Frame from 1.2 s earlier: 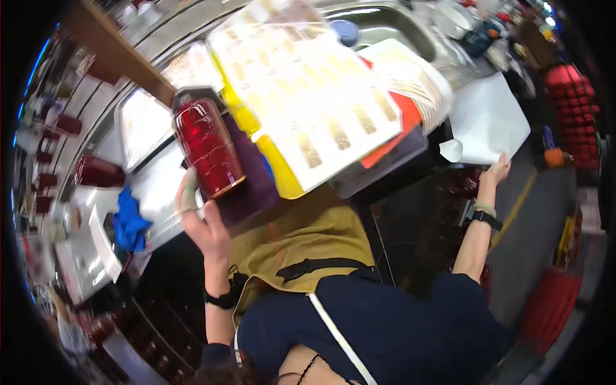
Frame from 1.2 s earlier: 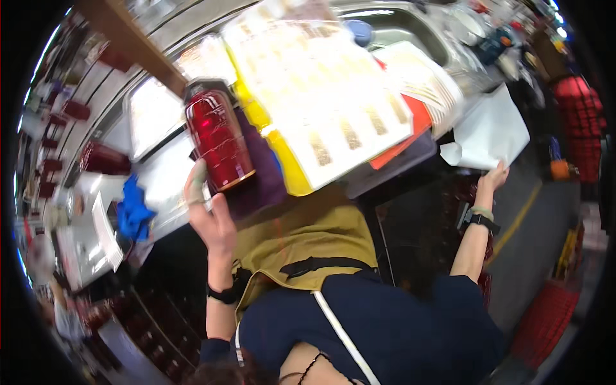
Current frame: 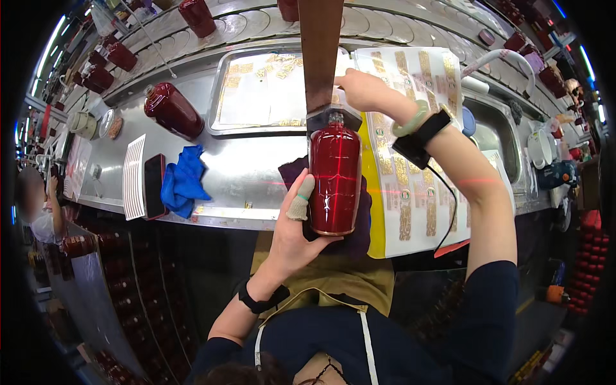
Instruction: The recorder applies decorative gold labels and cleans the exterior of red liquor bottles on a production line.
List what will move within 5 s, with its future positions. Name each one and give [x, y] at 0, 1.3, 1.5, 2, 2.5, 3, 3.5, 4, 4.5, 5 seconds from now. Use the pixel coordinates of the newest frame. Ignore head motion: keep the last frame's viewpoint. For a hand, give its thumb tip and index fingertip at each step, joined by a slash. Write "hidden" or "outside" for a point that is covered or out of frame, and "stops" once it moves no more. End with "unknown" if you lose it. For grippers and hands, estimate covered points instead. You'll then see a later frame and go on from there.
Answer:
gold character label: hidden hidden [368, 82] [384, 104] [407, 141] [343, 164] [339, 167] stops
small dark squeegee: hidden hidden hidden hidden hidden [386, 141] [378, 147] [378, 160] [379, 174] [380, 174]
left hand: [339, 235]/[311, 175] [285, 134]/[277, 104] [308, 170]/[301, 139] [341, 186]/[311, 143] [329, 172]/[319, 143] [343, 181]/[319, 144] [343, 182]/[319, 147] [343, 183]/[318, 146] [330, 162]/[314, 135] [331, 161]/[313, 134]
right hand: [347, 91]/[336, 90] [365, 90]/[372, 92] [375, 74]/[375, 76] [478, 124]/[477, 120] [422, 133]/[416, 122] [357, 135]/[358, 121] [337, 144]/[349, 132] unknown

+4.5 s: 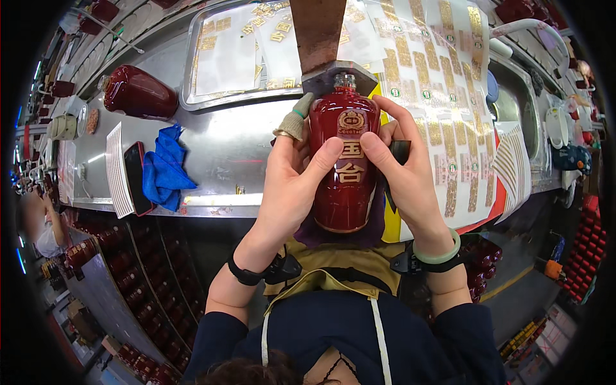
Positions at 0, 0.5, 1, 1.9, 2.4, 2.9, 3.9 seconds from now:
small dark squeegee: [399, 153] [401, 154] [404, 143] [400, 139] [391, 152] [350, 94] [405, 141]
left hand: [338, 140]/[314, 100] [339, 139]/[314, 99] [353, 152]/[313, 100] [339, 120]/[320, 91] [341, 120]/[322, 92] [356, 134]/[321, 91] [334, 142]/[314, 103]
right hand: [359, 138]/[373, 103] [355, 148]/[373, 104] [357, 132]/[367, 98] [353, 126]/[363, 101] [377, 120]/[379, 92] [374, 92]/[338, 65] [360, 153]/[375, 99]

